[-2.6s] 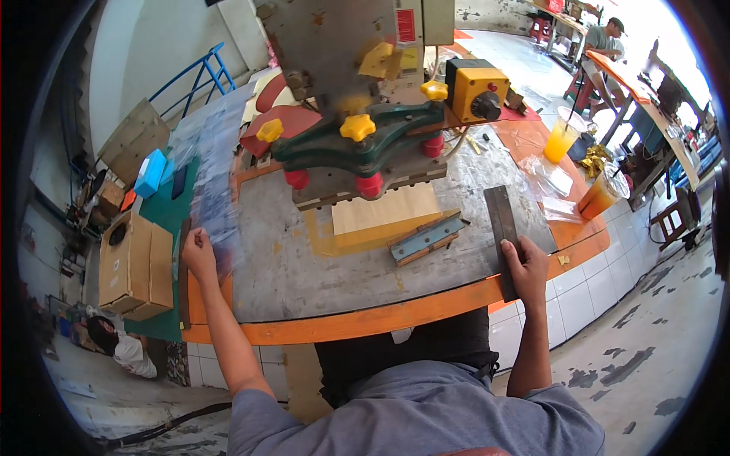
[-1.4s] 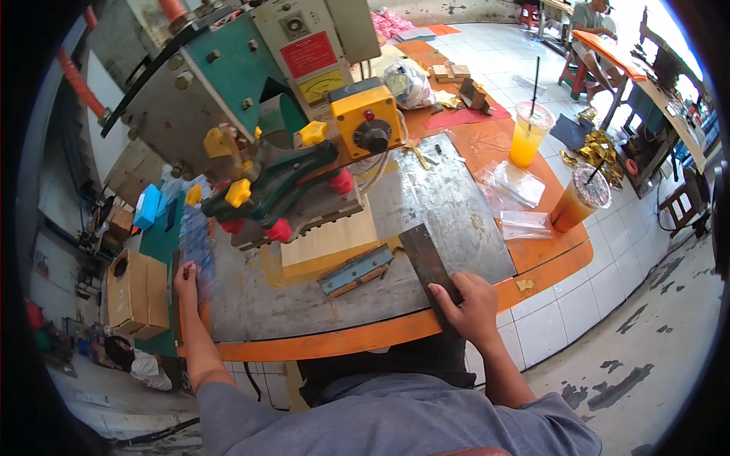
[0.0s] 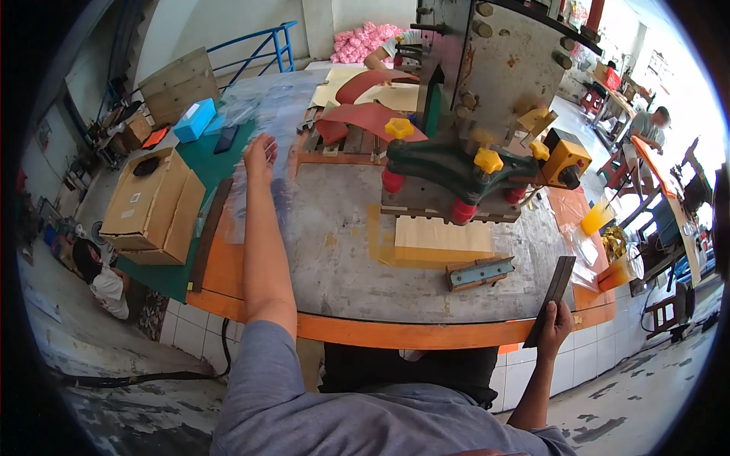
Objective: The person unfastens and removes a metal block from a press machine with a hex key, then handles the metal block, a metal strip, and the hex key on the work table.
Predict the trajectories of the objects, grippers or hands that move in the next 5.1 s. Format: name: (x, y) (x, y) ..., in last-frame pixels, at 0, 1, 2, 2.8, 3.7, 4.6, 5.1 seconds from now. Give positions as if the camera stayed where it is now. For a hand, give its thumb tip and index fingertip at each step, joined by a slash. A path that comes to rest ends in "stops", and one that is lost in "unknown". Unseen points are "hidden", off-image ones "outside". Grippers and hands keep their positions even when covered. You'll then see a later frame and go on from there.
left hand: (264, 133)/(266, 133) (262, 146)/(267, 144) (259, 147)/(263, 156) (252, 142)/(260, 137) (251, 144)/(262, 137) (254, 143)/(264, 135) (261, 141)/(272, 133)

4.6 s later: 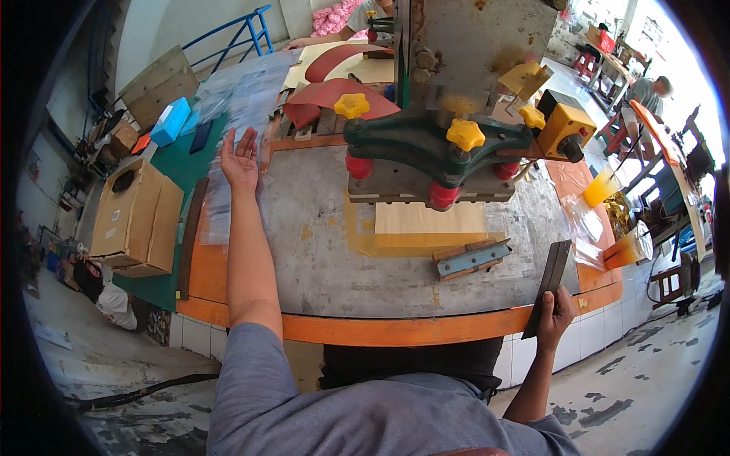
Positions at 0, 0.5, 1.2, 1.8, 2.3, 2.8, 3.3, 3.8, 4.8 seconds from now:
clear plastic sheet: hidden hidden hidden hidden hidden (240, 74) (263, 114) (183, 121) (294, 310)
left hand: (223, 139)/(233, 128) (229, 136)/(241, 125) (231, 136)/(241, 125) (232, 134)/(244, 124) (231, 127)/(243, 117) (228, 120)/(235, 121) (239, 133)/(247, 133) (178, 117)/(180, 113) (255, 295)/(261, 295)

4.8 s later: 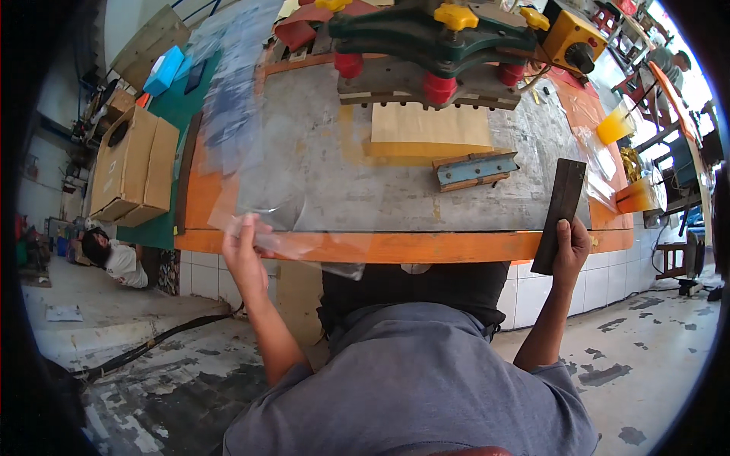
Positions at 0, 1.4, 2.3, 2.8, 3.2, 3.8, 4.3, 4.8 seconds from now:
dark flat metal strip: (560, 215) (319, 210) (344, 228) (385, 243) (293, 213) (367, 199) stops
black hex key: hidden hidden hidden (513, 164) (513, 164) (513, 164) (494, 183) (492, 180)
clear plastic sheet: (291, 234) (314, 254) (308, 243) stops
left hand: (246, 217)/(254, 217) (323, 251)/(319, 244) (287, 232)/(256, 191) (388, 274)/(395, 219) (274, 225)/(305, 194) (358, 219)/(381, 199) (356, 194)/(393, 197) (348, 186)/(390, 191)
right hand: (565, 219)/(556, 222) (333, 218)/(352, 202) (384, 233)/(394, 231) (423, 254)/(415, 260) (522, 191)/(523, 193) (518, 181)/(523, 168) (512, 183)/(513, 171) (511, 182)/(510, 176)

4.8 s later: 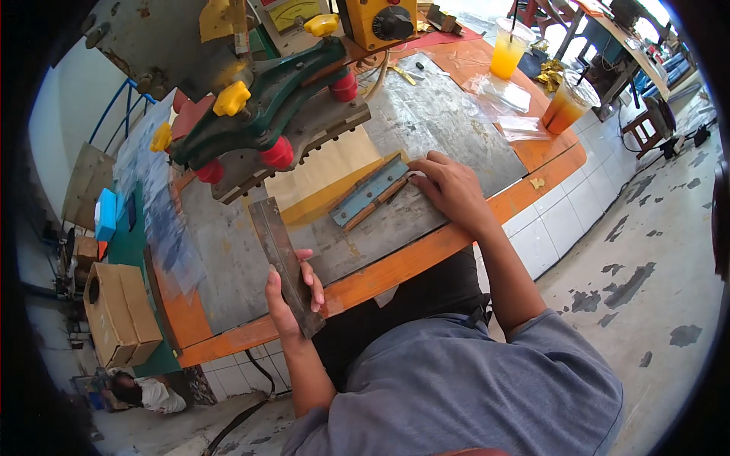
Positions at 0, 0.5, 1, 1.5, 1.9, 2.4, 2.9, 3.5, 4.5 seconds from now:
dark flat metal strip: (286, 267) (293, 265) (299, 264) (320, 264) (337, 266) (337, 269) (312, 272) (291, 273) (294, 274)
blue metal block: (371, 192) (371, 192) (371, 192) (371, 192) (371, 192) (371, 192) (371, 192) (371, 192) (466, 105)
black hex key: (398, 188) (400, 192) (401, 196) (387, 232) (363, 274) (366, 239) (428, 152) (425, 158) (425, 158)
left hand: (266, 269)/(307, 251) (277, 271)/(314, 251) (284, 271)/(322, 253) (332, 278)/(323, 266) (346, 277)/(333, 267) (342, 276)/(332, 271) (309, 269)/(309, 269) (280, 265)/(285, 264) (287, 267)/(290, 266)
right hand: (418, 179)/(416, 173) (419, 180)/(418, 176) (417, 188)/(422, 181) (404, 224)/(410, 220) (363, 245)/(371, 236) (374, 225)/(381, 222) (439, 139)/(444, 142) (404, 162)/(398, 148) (484, 100)/(485, 97)

